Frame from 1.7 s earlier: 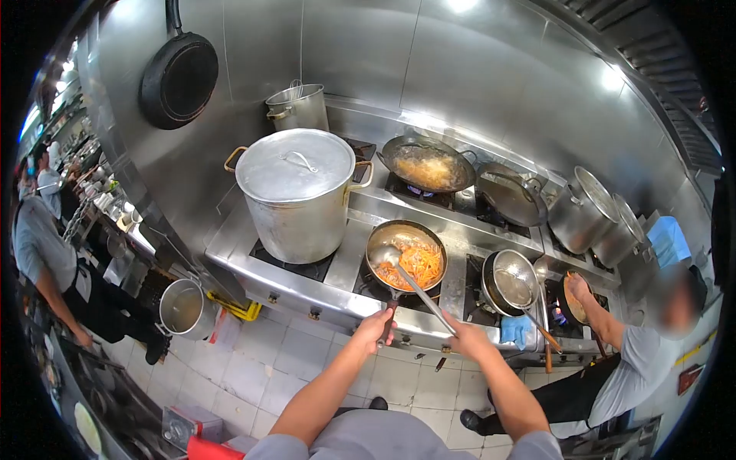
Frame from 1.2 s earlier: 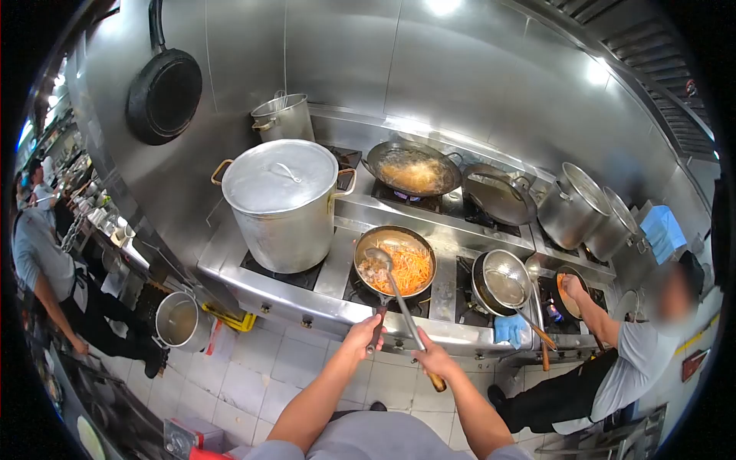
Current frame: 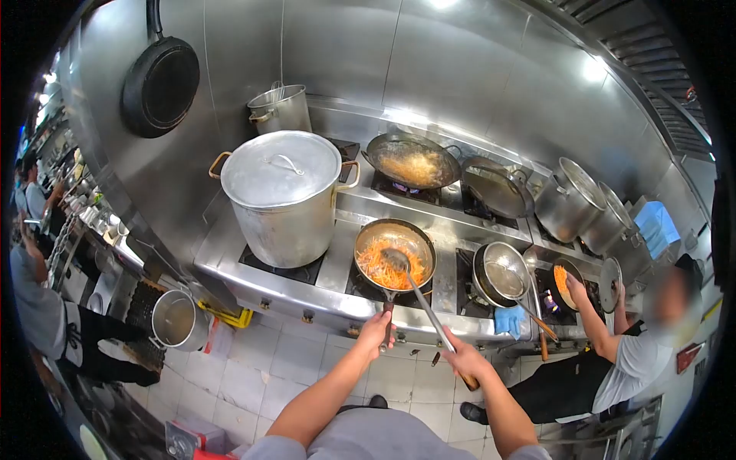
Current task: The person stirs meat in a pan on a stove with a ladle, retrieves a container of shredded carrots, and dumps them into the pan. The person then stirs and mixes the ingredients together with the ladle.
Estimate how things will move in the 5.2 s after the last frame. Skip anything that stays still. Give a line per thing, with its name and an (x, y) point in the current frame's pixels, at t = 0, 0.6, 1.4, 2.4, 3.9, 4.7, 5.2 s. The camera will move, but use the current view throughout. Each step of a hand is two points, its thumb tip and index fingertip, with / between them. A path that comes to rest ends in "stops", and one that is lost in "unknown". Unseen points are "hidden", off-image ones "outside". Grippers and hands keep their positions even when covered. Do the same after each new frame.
left hand: (389, 311)/(393, 315) (387, 315)/(389, 312) (389, 379)/(376, 364) (265, 459)/(266, 456) (398, 312)/(401, 316) (388, 313)/(392, 315) (383, 310)/(387, 313)
right hand: (443, 355)/(445, 327) (440, 345)/(443, 317) (450, 331)/(442, 330) (358, 432)/(358, 426) (475, 332)/(469, 310) (440, 345)/(451, 325) (419, 340)/(432, 316)

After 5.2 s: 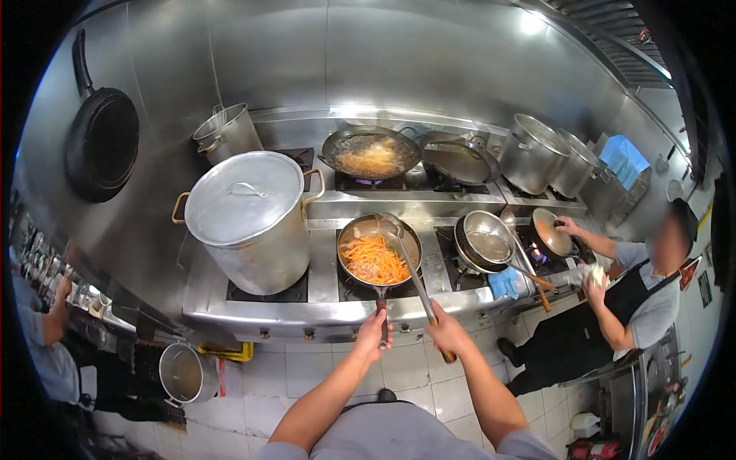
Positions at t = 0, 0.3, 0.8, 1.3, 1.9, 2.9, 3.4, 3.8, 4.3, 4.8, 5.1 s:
long metal ladle with wooden handle: (419, 285) (407, 291) (413, 291) (407, 293) (418, 298) (433, 300) (438, 289) (442, 280) (418, 270) (437, 286) (408, 301)
right hand: (427, 328)/(431, 301) (438, 340)/(436, 308) (440, 341)/(437, 310) (432, 336)/(431, 307) (453, 342)/(449, 313) (452, 338)/(451, 312) unknown

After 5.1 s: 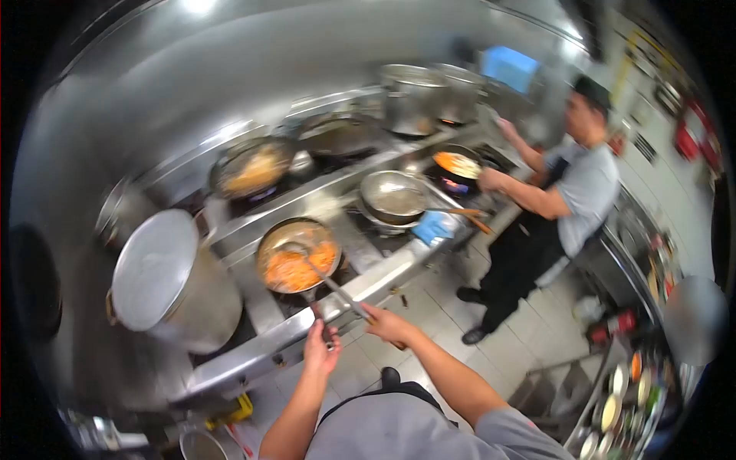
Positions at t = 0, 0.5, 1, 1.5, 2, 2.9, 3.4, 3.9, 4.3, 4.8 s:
mesh strainer with wooden handle: (394, 193) (394, 193) (394, 193) (394, 193) (394, 193) (394, 193) (394, 193) (394, 193) (395, 193) (395, 174)
left hand: (318, 318)/(322, 318) (336, 353)/(343, 353) (354, 397)/(351, 397) (422, 421)/(418, 416) (399, 408)/(397, 404) (404, 410)/(402, 405) (357, 423)/(354, 420) (332, 409)/(330, 408) (310, 441)/(308, 440) (368, 437)/(364, 435)
right hand: (364, 328)/(361, 299) (463, 384)/(466, 380) outside outside outside outside (484, 406)/(479, 409) (473, 203)/(480, 187) (457, 228)/(458, 229) (465, 236)/(464, 219)

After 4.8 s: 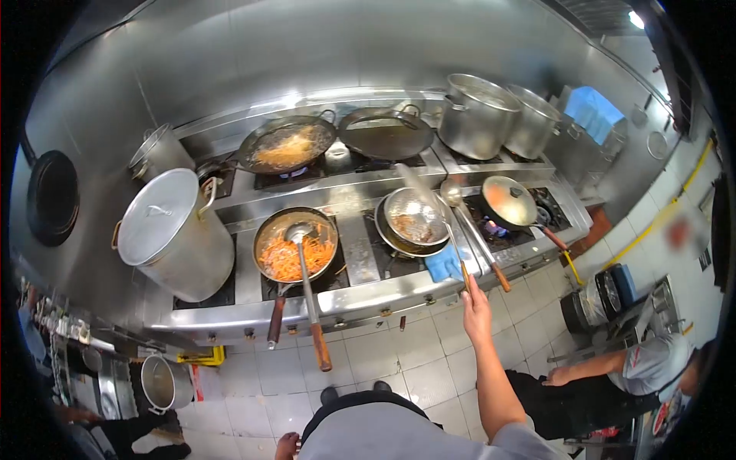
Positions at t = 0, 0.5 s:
mesh strainer with wooden handle: (421, 195) (418, 216)
left hand: (296, 435)/(295, 431) (267, 414)/(268, 413)
right hand: (465, 293)/(472, 274) (456, 296)/(458, 277)

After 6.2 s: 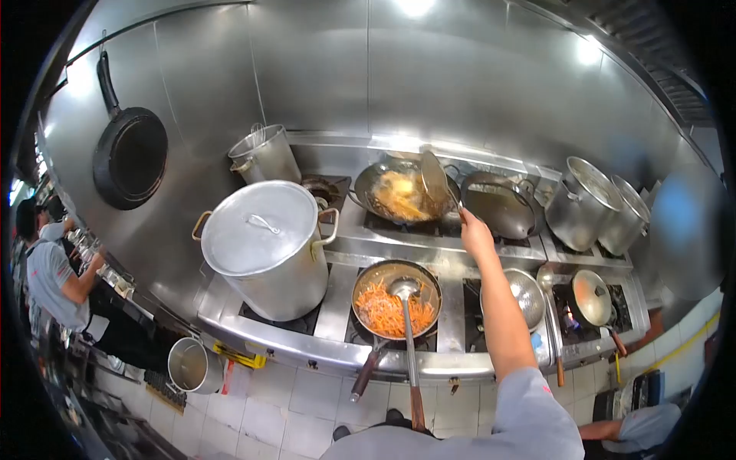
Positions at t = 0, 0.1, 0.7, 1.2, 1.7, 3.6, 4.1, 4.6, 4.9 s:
long metal ladle with wooden handle: (411, 351) (411, 351) (411, 351) (411, 351) (417, 355) hidden hidden (403, 382) (414, 356)
mesh strainer with wooden handle: hidden (433, 171) (522, 282) (514, 298) stops

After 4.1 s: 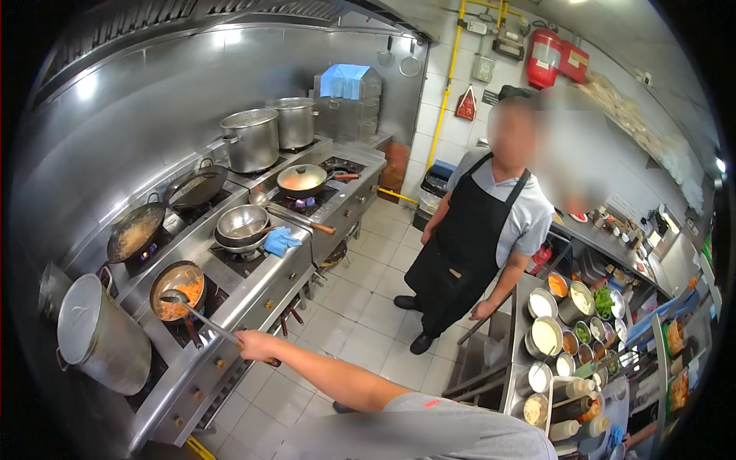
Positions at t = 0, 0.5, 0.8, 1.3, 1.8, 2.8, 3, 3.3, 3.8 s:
long metal ladle with wooden handle: hidden (220, 321) (212, 304) (205, 301) (212, 309) stops

